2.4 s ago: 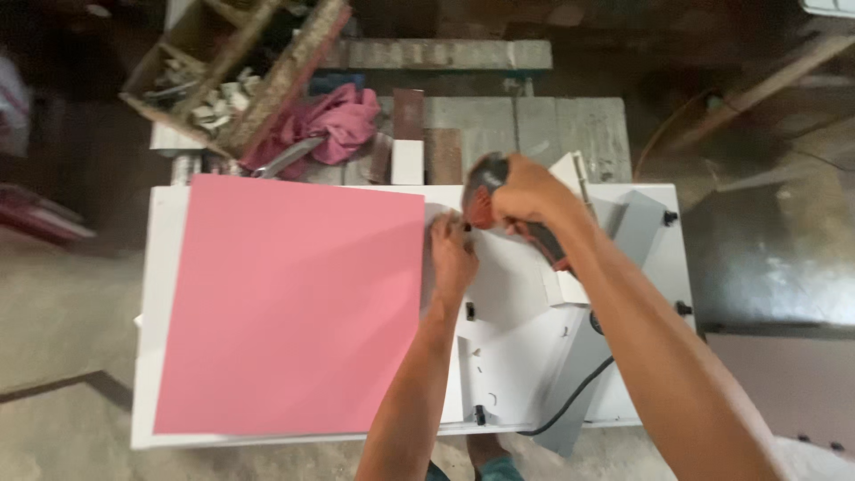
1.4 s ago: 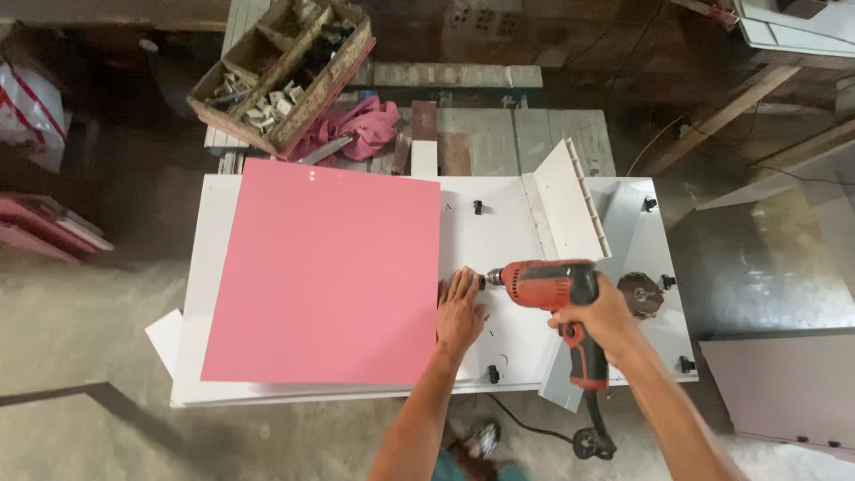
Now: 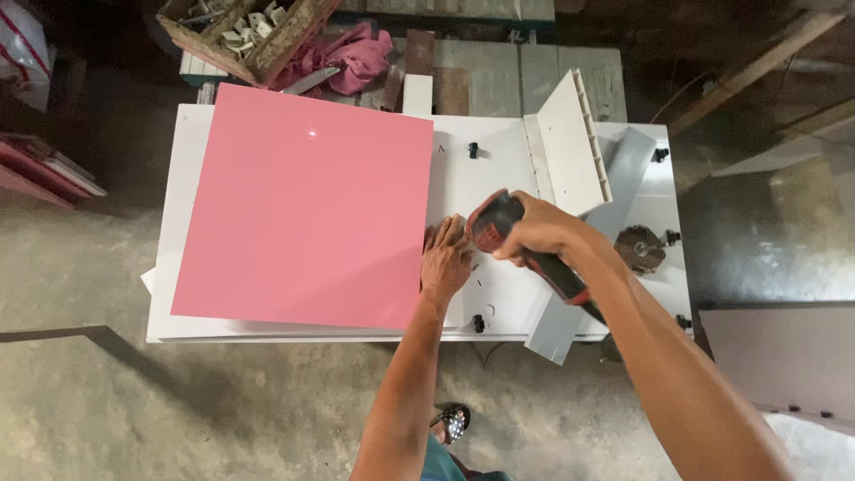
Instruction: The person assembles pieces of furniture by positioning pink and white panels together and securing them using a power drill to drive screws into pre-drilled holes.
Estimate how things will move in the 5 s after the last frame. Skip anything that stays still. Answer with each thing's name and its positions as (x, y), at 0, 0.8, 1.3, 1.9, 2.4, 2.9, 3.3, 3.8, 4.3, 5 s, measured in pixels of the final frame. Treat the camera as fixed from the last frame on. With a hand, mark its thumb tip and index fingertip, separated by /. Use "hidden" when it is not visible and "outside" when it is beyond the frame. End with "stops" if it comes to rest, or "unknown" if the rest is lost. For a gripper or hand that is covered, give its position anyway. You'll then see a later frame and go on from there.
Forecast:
red and black power drill: (500, 224) (499, 218) (502, 218) (534, 229) (575, 239) (597, 259) (611, 274) (561, 235) (538, 223) (493, 201)
left hand: (472, 253)/(471, 229) (473, 254)/(472, 231) (476, 249)/(467, 233) (477, 238)/(470, 240) (478, 237)/(481, 237) (476, 249)/(488, 242) (434, 234)/(445, 247) (471, 240)/(466, 225) stops
right hand: (500, 269)/(504, 217) (512, 257)/(513, 227) (507, 253)/(518, 209) (536, 273)/(539, 234) (573, 276)/(569, 238) (599, 283)/(585, 266) (641, 309)/(595, 284) (552, 272)/(561, 235) (536, 262)/(538, 223) (501, 240)/(509, 202)

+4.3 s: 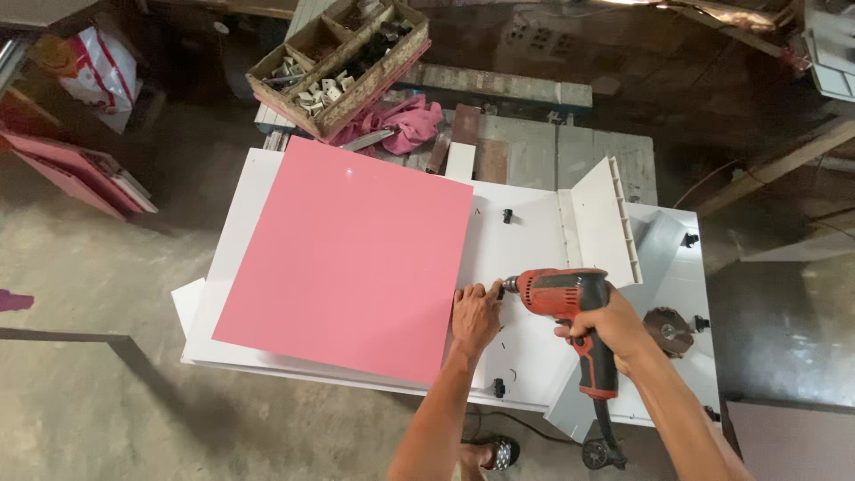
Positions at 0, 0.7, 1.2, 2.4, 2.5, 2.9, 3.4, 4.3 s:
red and black power drill: (568, 294) (530, 269) (536, 270) (600, 314) (638, 354) (617, 454) (621, 457) (708, 404)
left hand: (498, 307)/(501, 284) (496, 304)/(495, 287) (497, 306)/(497, 286) (499, 286)/(499, 284) (497, 287)/(497, 277) (534, 314)/(558, 332) (534, 290)/(547, 309) (495, 210)/(502, 221)
right hand: (564, 332)/(568, 293) (532, 307)/(541, 270) (540, 310)/(546, 269) (581, 354)/(585, 323) (615, 396)/(608, 371) outside/(586, 444) outside/(578, 452) (703, 446)/(655, 403)

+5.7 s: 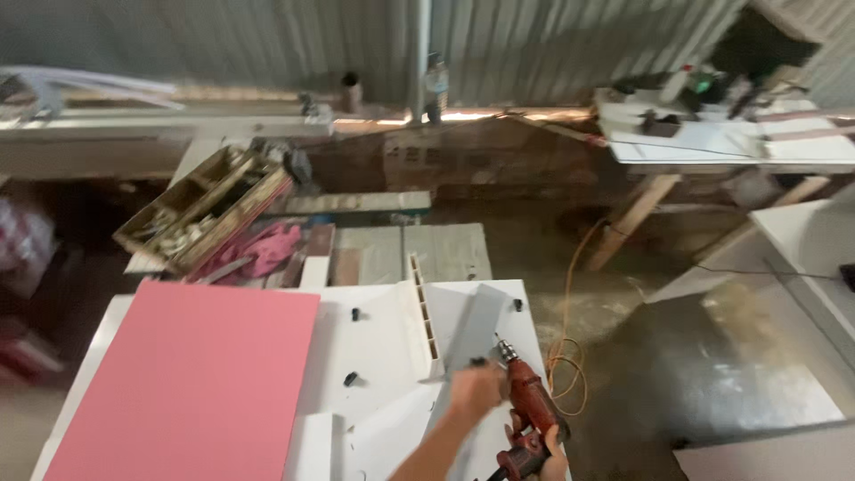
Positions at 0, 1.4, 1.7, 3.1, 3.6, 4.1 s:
red and black power drill: (532, 404) (510, 381) stops
rusty circular saw blade: (492, 374) (716, 334) (731, 241) hidden hidden hidden
right hand: (555, 421)/(522, 413) (723, 341)/(711, 343) (736, 239)/(729, 243) (653, 220)/(650, 220) unknown

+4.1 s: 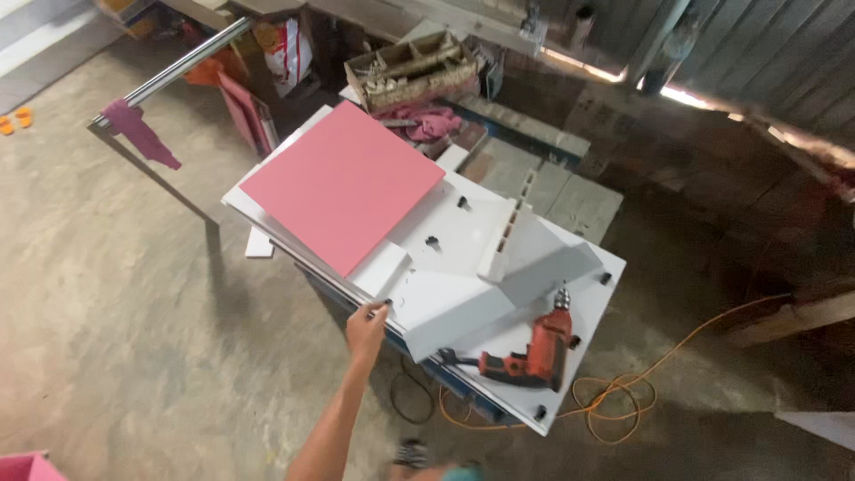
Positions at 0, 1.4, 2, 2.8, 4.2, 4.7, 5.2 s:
long gray strip: (505, 299) (495, 316) (425, 262) (420, 238) (429, 224) stops
pink square panel: (343, 186) (343, 186) (343, 186) (350, 184) (336, 168) stops
narrow white panel: (379, 270) (379, 270) (379, 270) (231, 158) (366, 241) stops
small black plastic bracket: (432, 242) (435, 226) hidden hidden hidden (335, 246) hidden
left hand: (386, 308)/(382, 306) (440, 238)/(443, 236) (263, 198)/(268, 204) (259, 176)/(257, 186) (229, 188)/(231, 200) (351, 253)/(347, 262) (400, 281)/(392, 260)
right hand: (47, 420)/(17, 458) (457, 352)/(431, 354) (400, 269)/(429, 266) (389, 245)/(422, 242) (402, 249)/(434, 245) (415, 353)/(432, 347) (415, 366)/(426, 361)

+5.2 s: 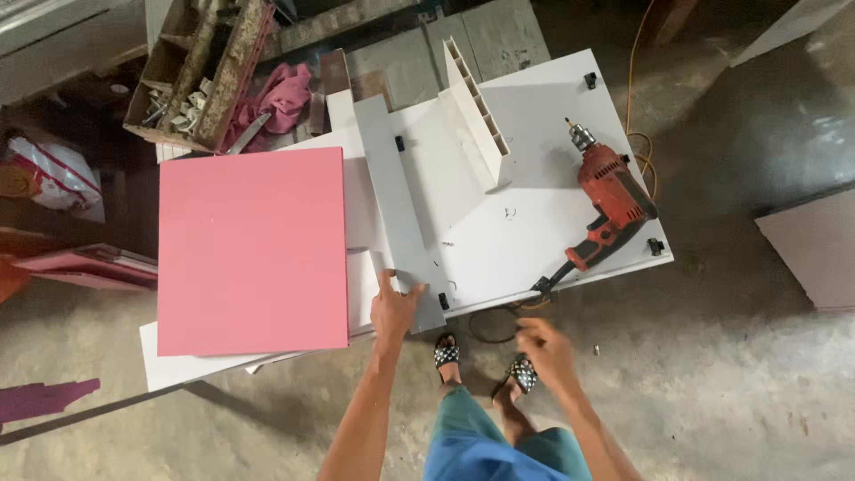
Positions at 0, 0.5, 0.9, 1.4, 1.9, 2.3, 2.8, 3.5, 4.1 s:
small black plastic bracket: hidden hidden hidden hidden hidden hidden hidden (458, 217) (438, 197)
left hand: (425, 287)/(397, 276) (423, 283)/(394, 267) (422, 285)/(392, 267) (423, 283)/(392, 264) (424, 284)/(394, 265) (425, 284)/(395, 264) (411, 259)/(399, 261) (459, 221)/(458, 200) (465, 251)/(459, 237)
right hand: (517, 340)/(517, 325) (452, 306)/(451, 298) (450, 303)/(455, 300) (453, 311)/(446, 303) (450, 302)/(449, 296) (457, 305)/(447, 290) (607, 245)/(642, 248) (602, 213)/(629, 229) (619, 209)/(616, 205)

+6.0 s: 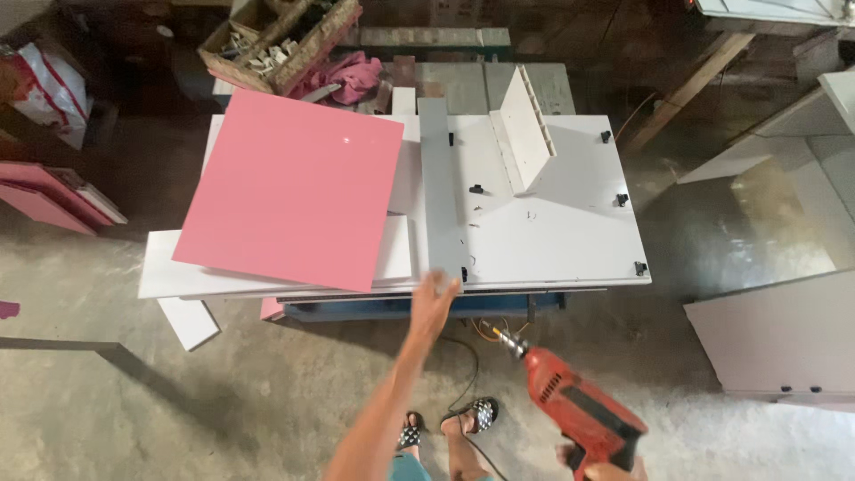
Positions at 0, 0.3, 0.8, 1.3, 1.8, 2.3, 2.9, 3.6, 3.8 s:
red and black power drill: (581, 408) (564, 344) (530, 289) (515, 278) (490, 267) (484, 263) (486, 269) stops
left hand: (458, 279)/(444, 271) (477, 267)/(442, 249) (469, 271)/(450, 229) (472, 273)/(452, 224) (469, 269)/(453, 226) (454, 266)/(454, 222) (462, 272)/(452, 225) stops
right hand: (582, 459)/(577, 430) (563, 385)/(571, 342) (534, 330)/(537, 286) (523, 319)/(523, 279) (500, 305)/(500, 255) (501, 303)/(495, 254) (495, 310)/(494, 260) (504, 311)/(500, 265) (509, 310)/(505, 264)

